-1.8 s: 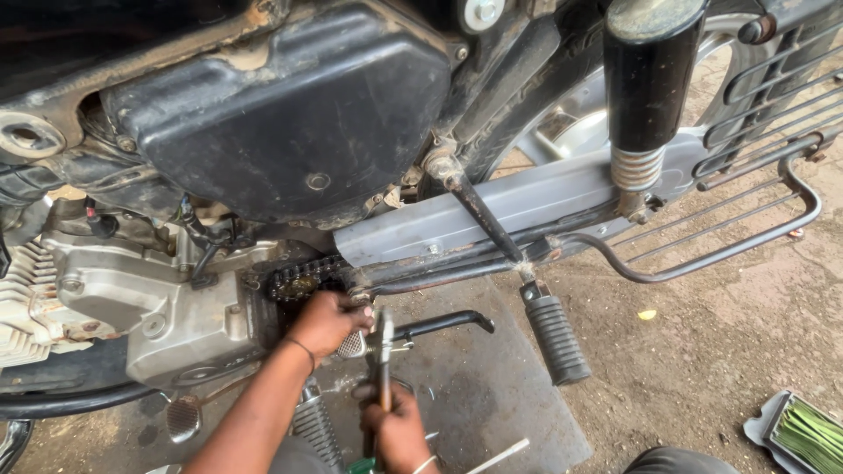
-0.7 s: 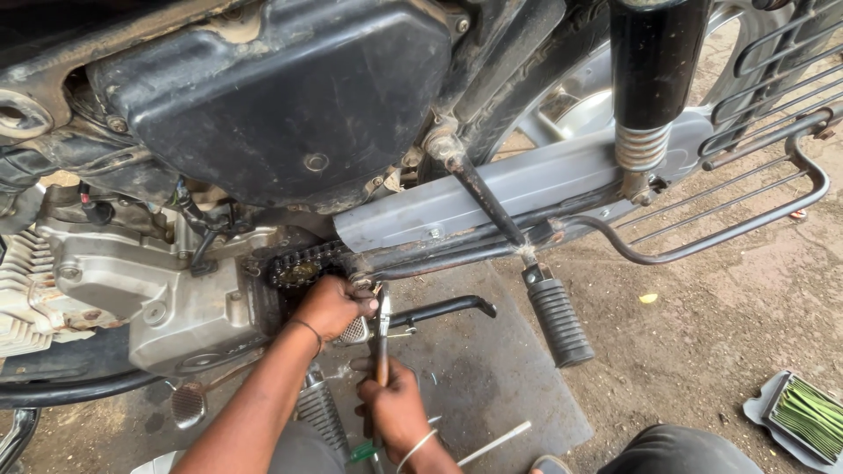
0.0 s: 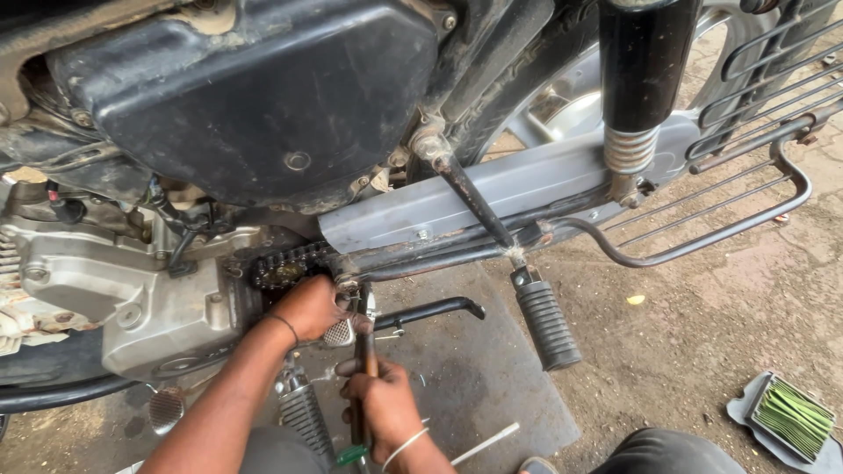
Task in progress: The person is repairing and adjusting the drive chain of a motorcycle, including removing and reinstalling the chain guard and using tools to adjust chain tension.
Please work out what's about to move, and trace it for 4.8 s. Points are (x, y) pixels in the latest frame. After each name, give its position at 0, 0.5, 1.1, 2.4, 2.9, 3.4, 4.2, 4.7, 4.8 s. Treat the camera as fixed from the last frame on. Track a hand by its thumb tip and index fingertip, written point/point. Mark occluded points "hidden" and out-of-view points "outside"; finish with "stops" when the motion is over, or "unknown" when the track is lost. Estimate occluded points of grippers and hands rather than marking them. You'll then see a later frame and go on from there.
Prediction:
pliers with orange-brown handles: (365, 345) (358, 344) (353, 347) (363, 347) (357, 345) (348, 345) (387, 349) (420, 372) (423, 391)
left hand: (353, 316)/(336, 317) (363, 327)/(331, 314) (345, 317)/(334, 312) (361, 312)/(361, 313) (359, 310)/(357, 309) (364, 327)/(348, 312) (368, 319)/(355, 303) (362, 302)/(354, 300) (356, 297)/(354, 303)
right hand: (347, 389)/(341, 373) (337, 384)/(330, 367) (328, 382)/(326, 363) (335, 387)/(336, 364) (337, 386)/(339, 363) (322, 380)/(319, 364) (357, 359)/(355, 350) (394, 394)/(401, 376) (401, 410)/(410, 392)

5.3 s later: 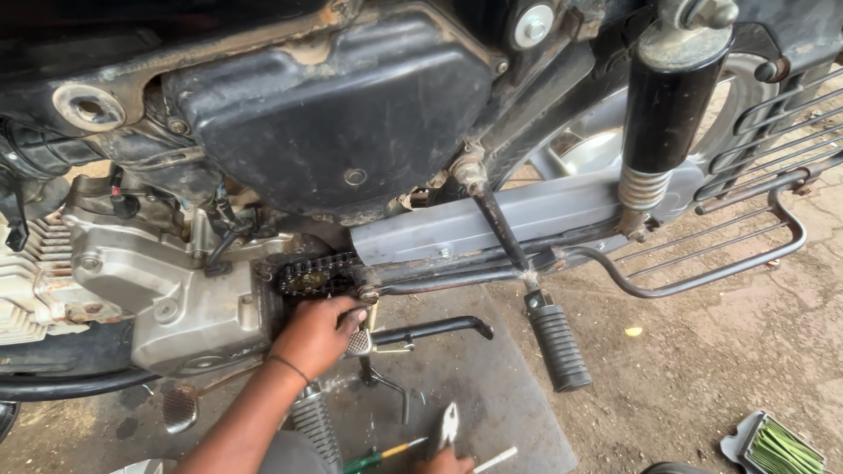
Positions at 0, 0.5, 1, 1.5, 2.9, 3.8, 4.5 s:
pliers with orange-brown handles: (445, 441) (433, 442) (417, 444) stops
left hand: (365, 320)/(364, 311) (348, 317)/(355, 310) (371, 319)/(360, 311) (365, 315)/(364, 309) (356, 312)/(356, 311) (345, 321)/(356, 312) (350, 315)/(351, 311)
right hand: (417, 457)/(431, 438) (395, 356)/(397, 345) (392, 315)/(383, 328) (379, 318)/(375, 320) (382, 316)/(378, 320) (375, 318)/(372, 319) (375, 316)/(376, 316)

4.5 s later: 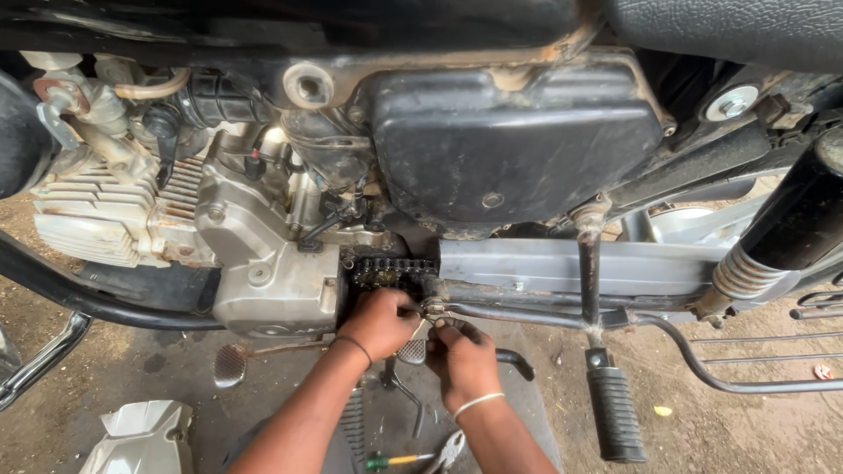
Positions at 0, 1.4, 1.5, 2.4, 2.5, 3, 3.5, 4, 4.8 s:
left hand: (417, 317)/(415, 312) (422, 313)/(416, 312) (421, 313)/(417, 310) (420, 325)/(425, 318) (423, 327)/(428, 320) (429, 321)/(424, 319) (416, 317)/(413, 304) (423, 337)/(427, 325) (410, 314)/(410, 316)
right hand: (440, 324)/(440, 325) (433, 324)/(427, 318) (434, 323)/(428, 318) (437, 326)/(434, 323) (437, 325)/(433, 324) (432, 327)/(425, 322) (431, 329)/(425, 322) (427, 329)/(421, 326) (423, 325)/(419, 326)

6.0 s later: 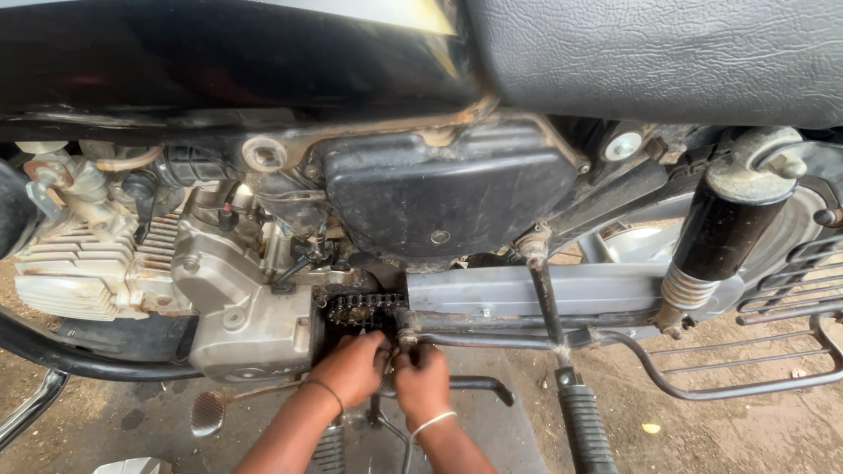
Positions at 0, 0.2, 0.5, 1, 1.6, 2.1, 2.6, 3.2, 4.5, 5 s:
left hand: (383, 355)/(384, 350) (378, 358)/(379, 352) (376, 353)/(377, 346) (390, 346)/(394, 344) (384, 355)/(388, 352) (383, 362)/(385, 365) (396, 348)/(394, 349) (373, 343)/(372, 343) (364, 337)/(361, 337) (378, 354)/(380, 352)

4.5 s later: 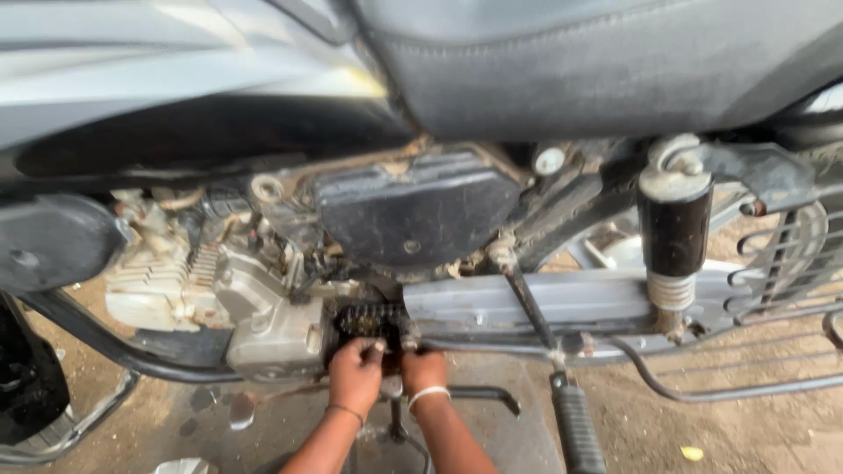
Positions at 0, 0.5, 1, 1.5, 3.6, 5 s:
left hand: (381, 343)/(380, 344) (391, 356)/(395, 356) (405, 359)/(400, 350) (404, 360)/(403, 351) outside outside
right hand: (408, 353)/(408, 351) (420, 351)/(414, 350) (427, 356)/(419, 353) (423, 359)/(418, 355) (377, 359)/(382, 357) (441, 458)/(456, 420)

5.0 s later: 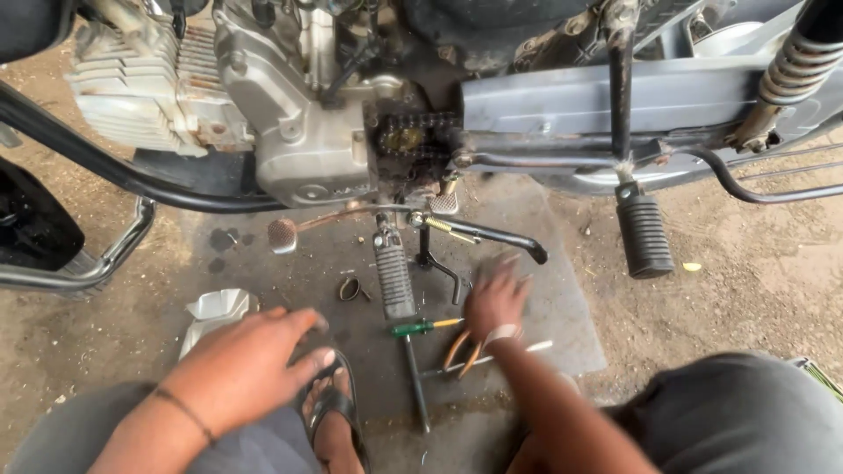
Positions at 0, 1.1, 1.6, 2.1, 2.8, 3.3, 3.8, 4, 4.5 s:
pliers with orange-brown handles: (464, 348) (464, 348) (464, 348) (464, 348) (490, 332) (663, 439) (514, 405) (519, 344) (477, 364)
green-handled screwdriver: (429, 325) hidden hidden hidden (435, 321) (477, 294) (471, 293) (470, 293) (464, 318)

